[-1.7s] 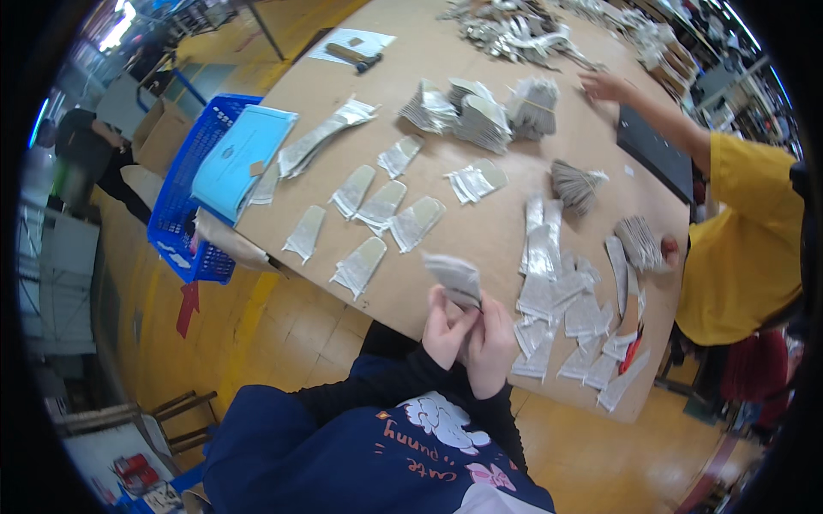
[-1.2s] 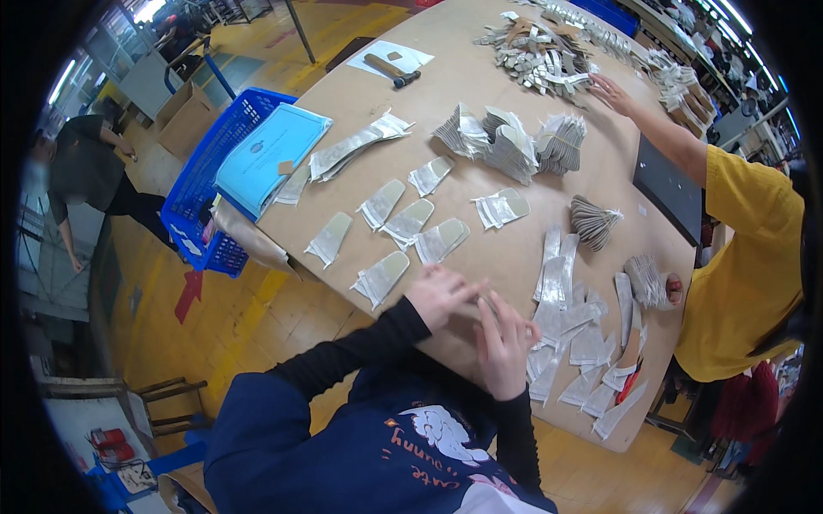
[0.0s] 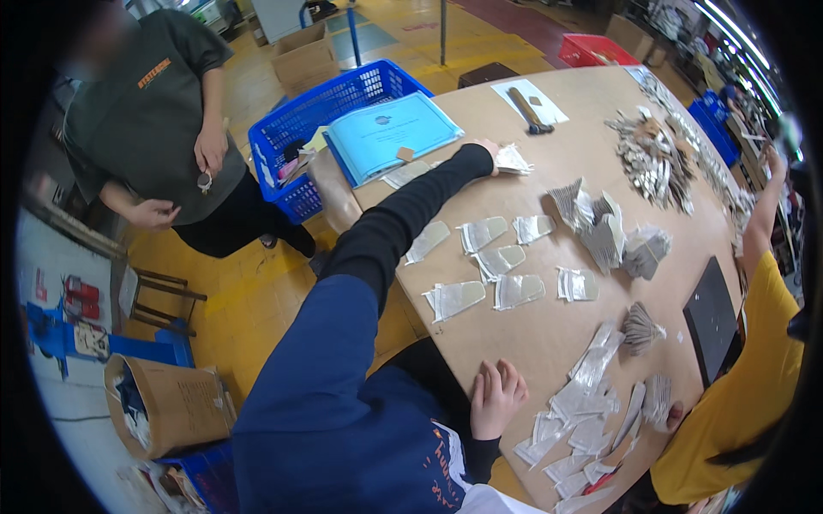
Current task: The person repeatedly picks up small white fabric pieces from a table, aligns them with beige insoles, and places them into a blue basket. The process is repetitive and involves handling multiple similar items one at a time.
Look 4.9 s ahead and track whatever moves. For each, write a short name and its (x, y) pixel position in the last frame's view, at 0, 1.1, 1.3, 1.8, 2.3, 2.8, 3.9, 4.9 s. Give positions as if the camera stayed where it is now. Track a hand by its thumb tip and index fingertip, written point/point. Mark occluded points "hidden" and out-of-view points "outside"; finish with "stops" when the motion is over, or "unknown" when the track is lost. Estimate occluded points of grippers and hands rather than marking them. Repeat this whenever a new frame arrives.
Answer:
joined silver and beige strip: (504, 158) (480, 163) stops
long curved silver fabric piece: hidden hidden hidden hidden hidden hidden (586, 435) (526, 374)
long curved silver fabric piece: hidden hidden hidden hidden hidden hidden (598, 425) (531, 349)
left hand: (494, 179)/(486, 159) (501, 368)/(514, 356) (501, 359)/(512, 350) (531, 343)/(532, 340) (532, 343)/(535, 340) (533, 345)/(535, 341) (532, 350)/(533, 347) (514, 361)/(520, 337)
right hand: (481, 377)/(487, 366) (540, 445)/(549, 442) (552, 461)/(557, 458) (549, 478)/(557, 480) (542, 476)/(549, 477) (572, 475)/(579, 471) (576, 455)/(585, 447) (516, 380)/(527, 368)

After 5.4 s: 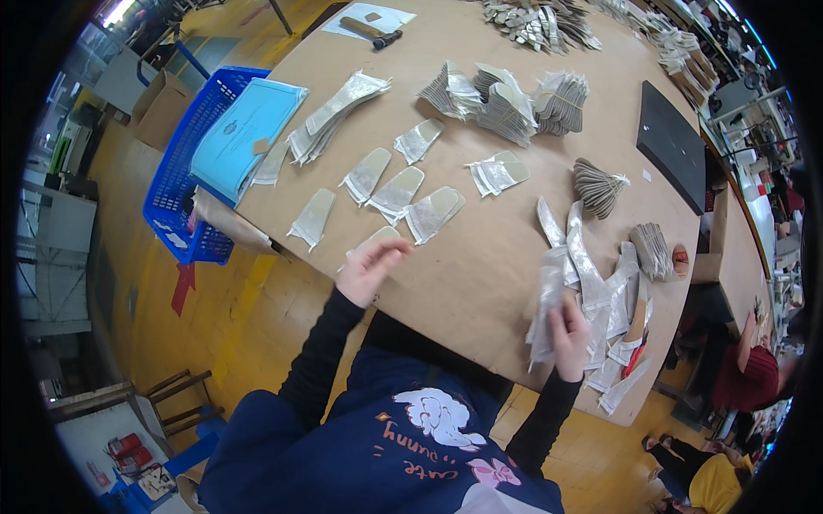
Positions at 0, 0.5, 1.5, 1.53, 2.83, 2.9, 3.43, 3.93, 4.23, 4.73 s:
long curved silver fabric piece: (549, 306) (501, 304) (534, 317) (534, 316) (543, 330) stops
long curved silver fabric piece: (545, 312) (499, 311) (531, 322) (531, 322) hidden hidden hidden (536, 334) stops
short beige-tipped silver piece: hidden hidden (452, 238) (466, 252) (490, 294) (490, 294) (507, 298) (456, 292) stops
short beige-tipped silver piece: hidden hidden (441, 242) (453, 253) (464, 291) (464, 291) (460, 290) (391, 187) (366, 167) (365, 167)
left hand: (397, 255)/(405, 245) (284, 214)/(286, 207) (437, 237)/(436, 219) (447, 251)/(446, 231) (463, 280)/(477, 282) (465, 285)/(478, 284) (464, 285)/(457, 253) (384, 193)/(380, 178) (361, 168)/(358, 148) (377, 172)/(376, 151)
right hand: (550, 313)/(556, 293) (509, 312)/(513, 293) (542, 329)/(550, 317) (538, 328)/(545, 316) (495, 305)/(497, 299) (494, 305)/(496, 299) (513, 307)/(516, 303) (471, 314)/(471, 308) (467, 314)/(467, 308) (487, 306)/(485, 300)

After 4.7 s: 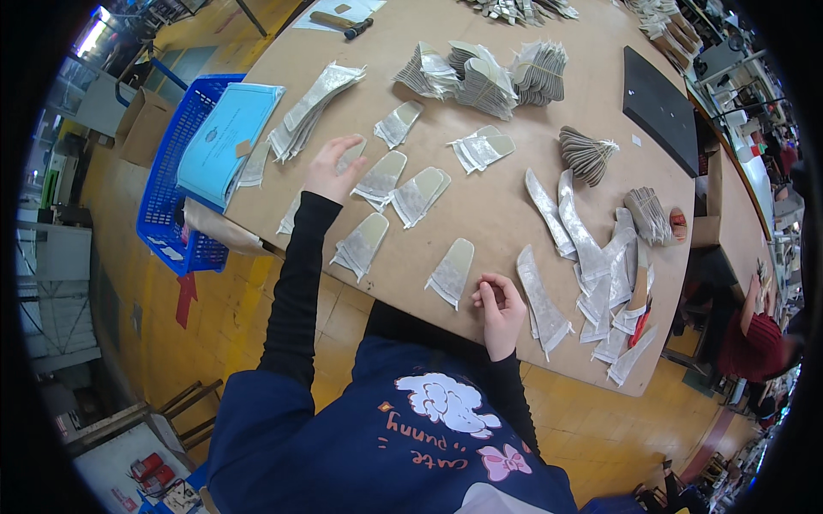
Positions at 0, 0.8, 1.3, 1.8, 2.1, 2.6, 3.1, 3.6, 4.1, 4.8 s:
short beige-tipped silver piece: (451, 271) (451, 271) (451, 271) (451, 271) (451, 271) (450, 267) (452, 267) (470, 266) (482, 265) (465, 254)
short beige-tipped silver piece: (486, 150) (488, 147) (476, 202) (354, 151) (343, 157) stops
short beige-tipped silver piece: (253, 166) (253, 166) (253, 166) (253, 166) (253, 166) (256, 161) (257, 166) (394, 233) (463, 270) (464, 246)
left hand: (359, 161)/(357, 140) (484, 155)/(483, 133) (470, 205)/(465, 192) (353, 151)/(348, 145) (338, 163)/(330, 151) (260, 167)/(249, 158) (264, 179)/(246, 166) (372, 243)/(373, 225) (455, 270)/(462, 258) (438, 249)/(444, 227)
right hand: (484, 285)/(482, 279) (452, 285)/(467, 265) (451, 286)/(463, 270) (451, 286)/(462, 272) (452, 287)/(463, 273) (454, 287)/(467, 259) (464, 282)/(472, 261) (476, 281)/(480, 264) (479, 280)/(492, 255) (528, 305)/(543, 290)

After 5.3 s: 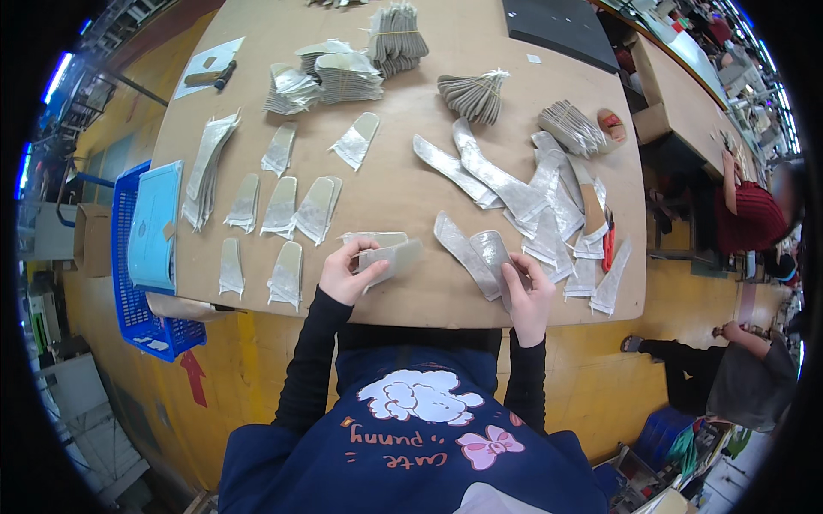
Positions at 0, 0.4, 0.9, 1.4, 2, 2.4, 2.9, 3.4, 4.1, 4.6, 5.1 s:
long curved silver fabric piece: (498, 263) (494, 300) (460, 314) (453, 307) (450, 330) (448, 307) (448, 307) (448, 307) hidden hidden hidden
long curved silver fabric piece: (465, 253) (465, 253) (465, 253) (465, 253) (465, 253) (458, 248) (497, 250) (481, 276) (451, 302) stops
short beige-tipped silver piece: (388, 261) (412, 280) (416, 293) (407, 294) (404, 316) (386, 294) (386, 294) (386, 294) hidden hidden hidden
short beige-tipped silver piece: (374, 239) (374, 239) (374, 239) (374, 239) (374, 239) (374, 247) (374, 246) (412, 277) (402, 280) (399, 284) (400, 290)
left hand: (383, 265)/(378, 248) (405, 280)/(410, 264) (412, 296)/(418, 283) (411, 303)/(417, 289) (421, 332)/(420, 304) (386, 282)/(370, 251) (380, 259)/(371, 244) (408, 278)/(411, 251) (410, 286)/(411, 260) (406, 285)/(422, 272) (419, 295)/(420, 273)
right hand: (504, 267)/(509, 260) (500, 298)/(504, 288) (469, 312)/(476, 301) (453, 304)/(461, 293) (443, 326)/(447, 320) (454, 274)/(466, 259) (504, 260)/(509, 244) (490, 284)/(492, 264) (460, 303)/(469, 292) (453, 301)/(462, 293) (453, 299)/(462, 291)

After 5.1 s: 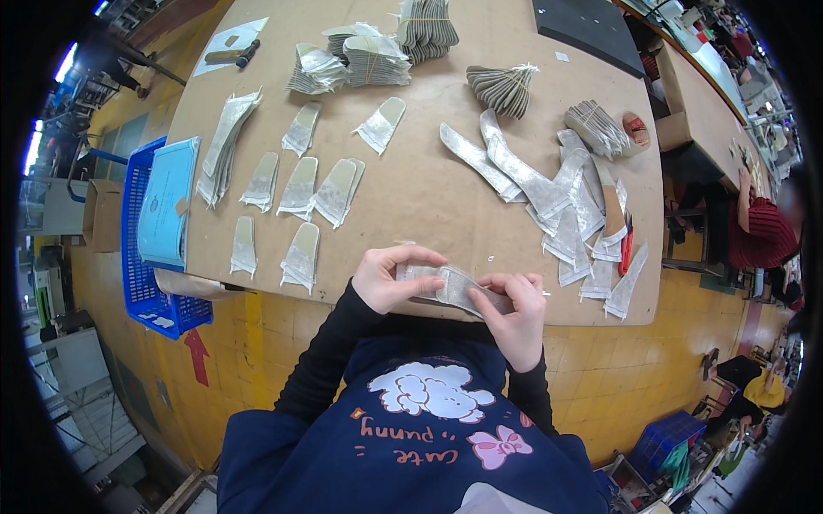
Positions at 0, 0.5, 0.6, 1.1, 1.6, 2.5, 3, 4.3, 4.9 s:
long curved silver fabric piece: hidden hidden hidden (467, 216) (449, 223) (472, 210) (474, 211) (444, 220) (502, 256)
long curved silver fabric piece: (469, 293) (462, 304) (463, 302) (546, 244) (545, 235) (497, 236) (493, 251) (501, 229) (501, 229)
short beige-tipped silver piece: hidden hidden hidden (429, 288) (425, 293) hidden hidden (428, 294) (492, 317)
short beige-tipped silver piece: (422, 278) (420, 280) (419, 275) (488, 309) (487, 311) (458, 294) (459, 294) (469, 294) (469, 294)
left hand: (437, 284)/(440, 263) (434, 290)/(437, 246) (434, 289)/(434, 242) (444, 261)/(443, 244) (437, 245)/(440, 223) (451, 274)/(458, 251) (448, 277)/(456, 257) (407, 268)/(415, 245) (474, 335)/(481, 274)
right hand: (471, 292)/(481, 284) (457, 303)/(462, 301) (473, 298)/(473, 297) (513, 291)/(531, 253) (517, 279)/(540, 240) (470, 286)/(487, 252) (470, 292)/(484, 264) (461, 305)/(486, 259) (472, 329)/(499, 274)

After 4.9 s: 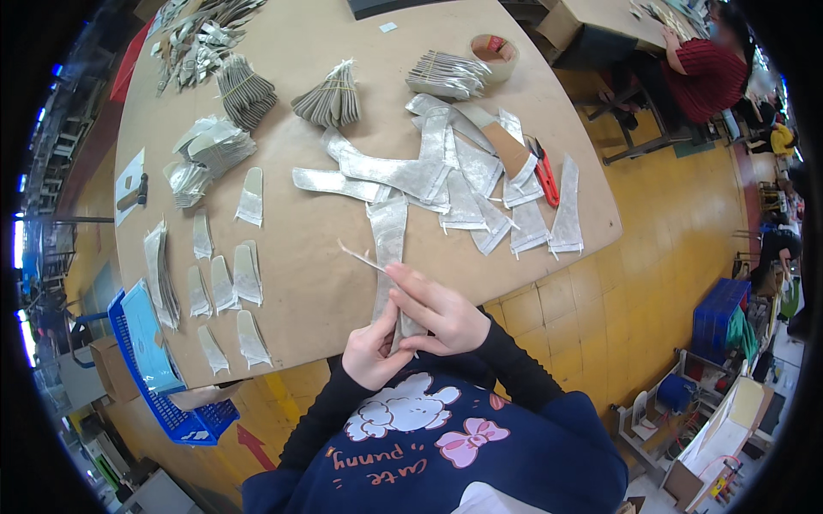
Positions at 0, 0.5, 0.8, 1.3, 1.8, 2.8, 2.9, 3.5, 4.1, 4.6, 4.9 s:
long curved silver fabric piece: (382, 270) (403, 254) (409, 266) (530, 146) (523, 158) stops
short beige-tipped silver piece: (400, 332) (413, 329) (436, 316) (329, 285) (332, 296) (352, 283) (355, 282) (339, 282) stops
long curved silver fabric piece: hidden hidden hidden hidden (386, 158) (431, 290) (423, 292) (437, 270) (439, 261) (440, 253) (450, 263)
left hand: (414, 346)/(394, 286) (425, 331)/(417, 292) (445, 331)/(438, 284) (323, 290)/(328, 259) (327, 306)/(321, 275) (346, 288)/(344, 264) (350, 288)/(348, 264) (338, 286)/(333, 265) (336, 284)/(332, 263) stops
right hand: (402, 344)/(392, 286) (422, 326)/(409, 277) (449, 307)/(437, 273) (480, 191)/(486, 166) (403, 172)/(410, 160) (436, 285)/(439, 247) (428, 291)/(433, 249) (445, 274)/(449, 230) (452, 263)/(452, 227) (441, 272)/(442, 237) (395, 279)/(393, 241)

